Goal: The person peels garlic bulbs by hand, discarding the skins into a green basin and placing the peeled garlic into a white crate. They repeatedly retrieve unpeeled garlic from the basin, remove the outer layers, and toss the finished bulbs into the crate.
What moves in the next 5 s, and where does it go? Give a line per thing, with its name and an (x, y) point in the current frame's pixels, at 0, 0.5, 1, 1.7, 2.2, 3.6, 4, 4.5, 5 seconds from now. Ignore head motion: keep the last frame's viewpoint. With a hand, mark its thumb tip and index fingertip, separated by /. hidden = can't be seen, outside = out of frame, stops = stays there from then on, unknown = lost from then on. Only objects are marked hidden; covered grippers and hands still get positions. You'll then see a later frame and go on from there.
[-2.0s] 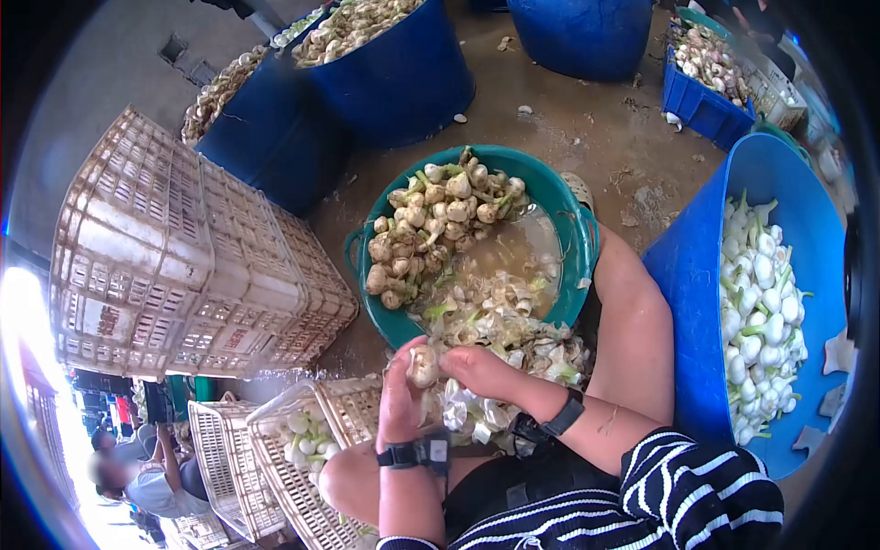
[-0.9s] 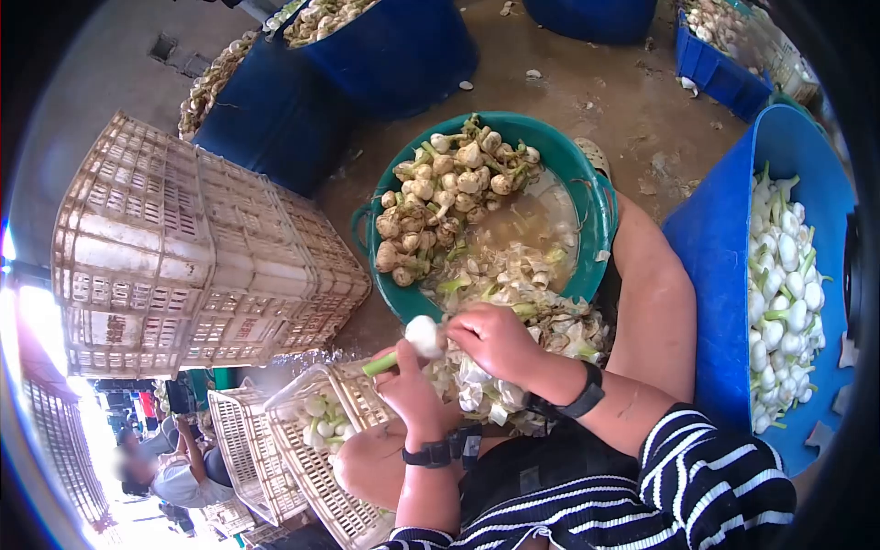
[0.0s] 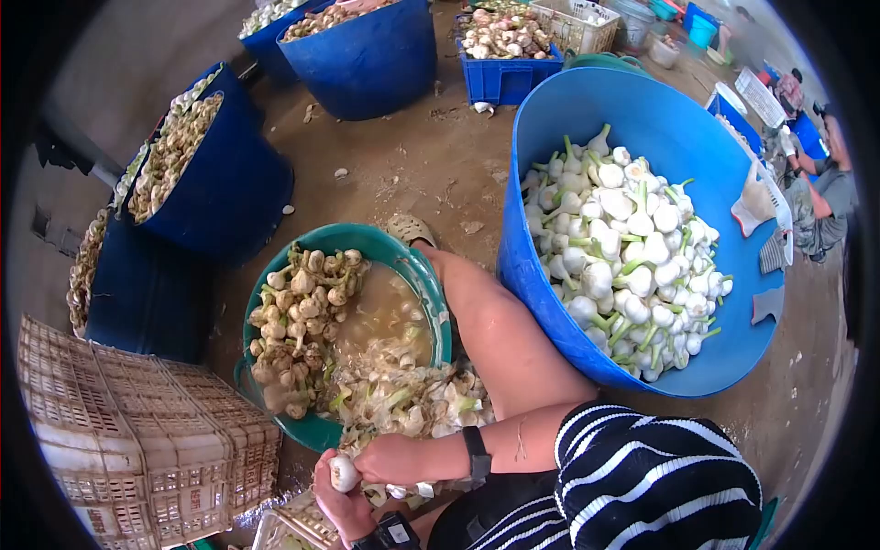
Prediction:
garlic bulb: (342, 473) (348, 476) (367, 462) (326, 491) outside hidden hidden hidden hidden
left hand: (316, 460)/(328, 451) (325, 460)/(335, 451) (340, 454)/(349, 442) (309, 501)/(308, 488) outside (288, 386)/(297, 386) (318, 385)/(311, 378) (288, 400)/(295, 389) (279, 396)/(285, 397)
right hand: (365, 472)/(375, 467) (372, 478)/(383, 473) (381, 460)/(386, 467) (355, 491)/(345, 491) (123, 482)/(141, 462) (316, 392)/(325, 392) (311, 373)/(308, 372) (299, 373)/(295, 377) (302, 392)/(274, 372)

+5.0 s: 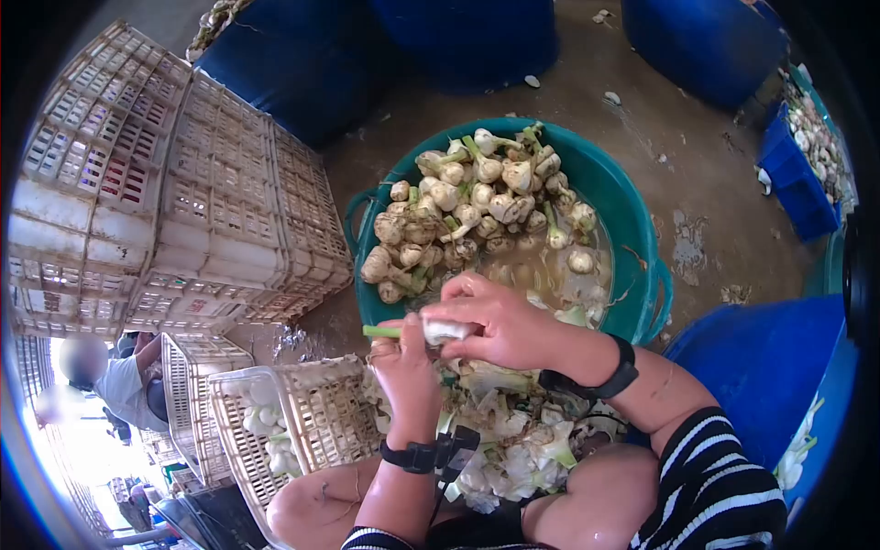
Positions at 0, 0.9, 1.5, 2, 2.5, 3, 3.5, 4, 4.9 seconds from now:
garlic bulb: hidden hidden (555, 248) (434, 352) (463, 357) (413, 331) (415, 334) (414, 342) (408, 348)
left hand: (408, 314)/(414, 320) (416, 316)/(420, 320) (458, 315)/(469, 313) (427, 328)/(434, 329) (482, 356)/(457, 334) (393, 335)/(394, 330) (390, 332)/(401, 335) (385, 347)/(400, 351) (381, 359)/(394, 353)
right hand: (452, 347)/(432, 289) (505, 238)/(464, 276) (553, 262)/(555, 261) (458, 360)/(460, 354) (469, 326)/(475, 326) (497, 380)/(490, 365) (477, 317)/(476, 313) (459, 336)/(467, 331) (467, 327)/(479, 322)

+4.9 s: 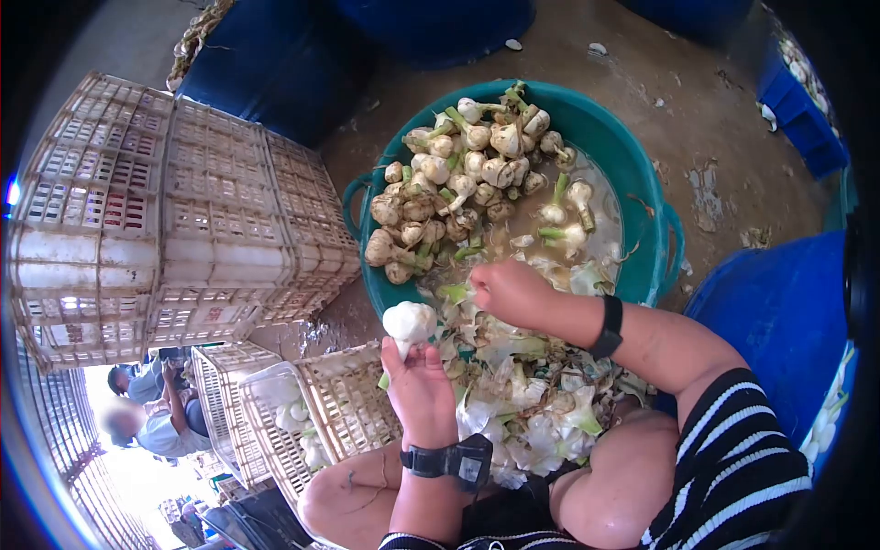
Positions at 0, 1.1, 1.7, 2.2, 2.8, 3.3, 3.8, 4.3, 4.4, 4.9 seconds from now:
garlic bulb: (573, 235) (459, 309) (445, 337) (440, 338) (427, 330) (433, 360) (424, 387) hidden hidden hidden
garlic bulb: (553, 213) (553, 213) (553, 213) (553, 213) (553, 213) (553, 213) (553, 213) (553, 213) (545, 220) (501, 261)
left hand: (382, 337)/(395, 331) (431, 299)/(465, 285) (430, 327)/(436, 308) (412, 322)/(427, 302) (400, 324)/(425, 306) (393, 337)/(446, 310) (390, 369)/(446, 348) (363, 357)/(376, 340) (412, 333)/(415, 316) (471, 305)/(468, 297)
right hand: (467, 295)/(479, 290) (443, 280)/(440, 256) (451, 319)/(461, 329) (447, 313)/(433, 325) (450, 338)/(455, 324) (481, 218)/(492, 231) (455, 292)/(446, 281) (562, 232)/(555, 215) (586, 232)/(579, 210) (567, 258)/(562, 249)

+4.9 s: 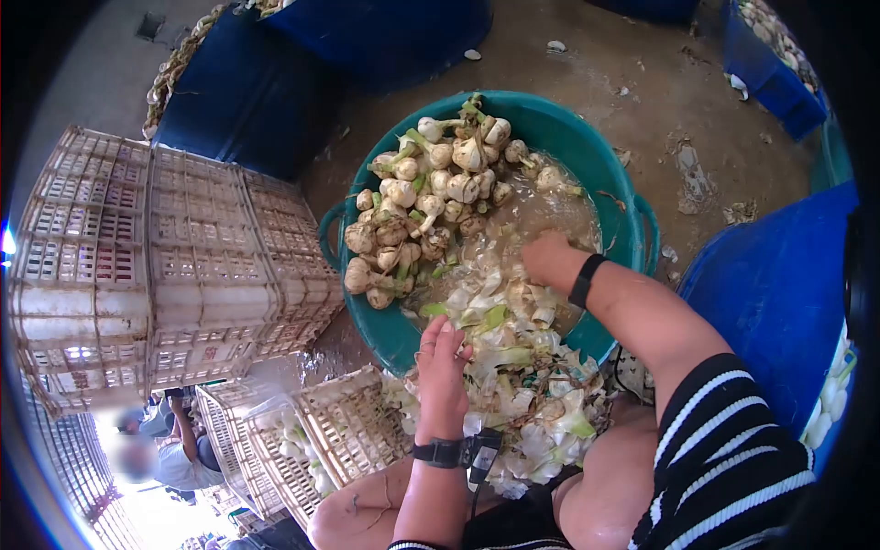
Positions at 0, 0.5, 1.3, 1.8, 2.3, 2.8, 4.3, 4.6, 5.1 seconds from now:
garlic bulb: (467, 286) (401, 338) (409, 328) (376, 344) (420, 353) hidden hidden hidden hidden
left hand: (444, 324)/(443, 316) (382, 324)/(410, 314) (432, 347)/(414, 320) (356, 351)/(373, 343) (397, 335)/(422, 328) (414, 335)/(405, 324) (380, 353)/(372, 327) (386, 351)/(382, 326) (293, 425)/(310, 401)
right hand: (543, 264)/(538, 255) (426, 334)/(436, 334) (432, 306)/(432, 319) (416, 246)/(397, 257) (450, 352)/(449, 349) (555, 257)/(553, 248) (420, 341)/(418, 328) (441, 320)/(452, 318) (551, 190)/(559, 186)

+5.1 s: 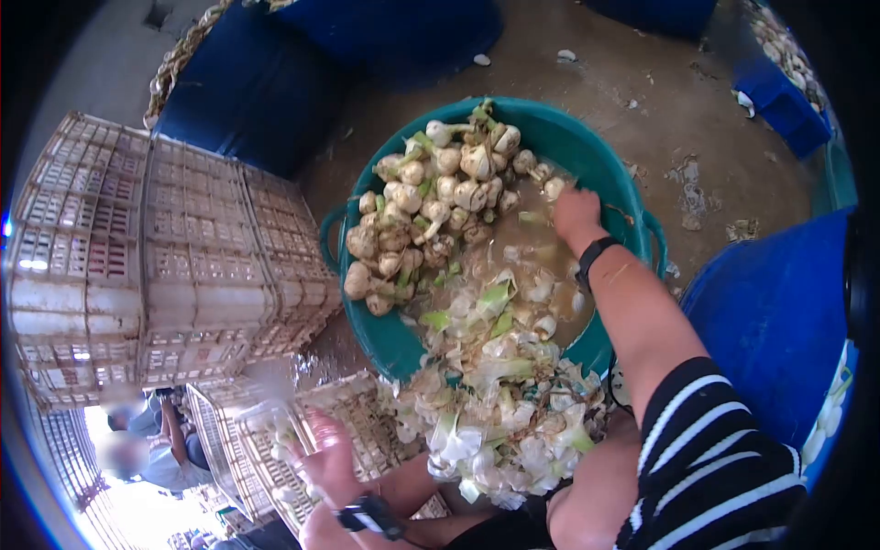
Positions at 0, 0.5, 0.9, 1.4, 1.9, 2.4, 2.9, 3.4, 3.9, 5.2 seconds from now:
garlic bulb: (555, 190) (409, 364) (411, 375) (406, 352) (343, 380) hidden hidden hidden hidden hidden
garlic bulb: (472, 195) (472, 195) (472, 195) (472, 195) (472, 195) (443, 274) (414, 355) (438, 374) (394, 343) hidden
left hand: (288, 432)/(306, 408) (383, 339)/(411, 333) (380, 354)/(410, 330) (407, 356)/(392, 340) (341, 380)/(351, 368) (280, 424)/(291, 417) (381, 339)/(401, 332) (413, 346)/(417, 326) (371, 351)/(379, 342) (292, 433)/(273, 421)
right hand: (558, 201)/(566, 198) (436, 367)/(441, 361) (432, 355)/(441, 374) (424, 324)/(416, 339) (484, 226)/(459, 244) (464, 201)/(452, 192) (433, 362)/(440, 355) (435, 346)/(444, 350) (456, 374)/(449, 369) (523, 261)/(521, 255)

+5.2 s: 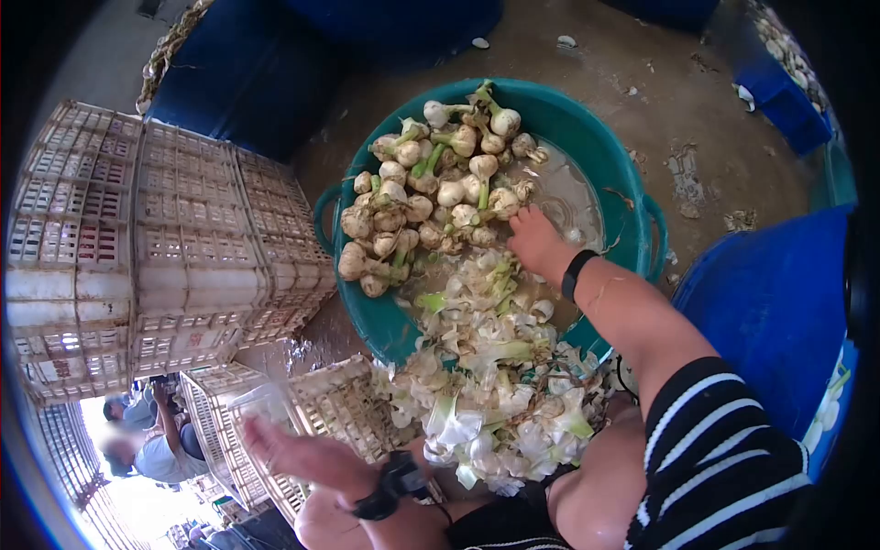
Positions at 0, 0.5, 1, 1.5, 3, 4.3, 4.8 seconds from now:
garlic bulb: hidden (399, 327) (410, 336) (421, 336) (378, 346) hidden hidden
garlic bulb: (503, 202) (503, 202) (503, 202) (503, 202) (503, 202) (409, 339) (427, 347)
left hand: (286, 418)/(266, 406) (382, 322)/(393, 307) (392, 333)/(408, 313) (434, 343)/(421, 316) (355, 347)/(365, 349) (410, 332)/(410, 319) (441, 346)/(415, 308)
right hand: (521, 242)/(519, 237) (432, 331)/(438, 328) (439, 337)/(446, 333) (429, 301)/(433, 317) (464, 336)/(459, 325) (452, 344)/(454, 337) (435, 308)/(448, 317)

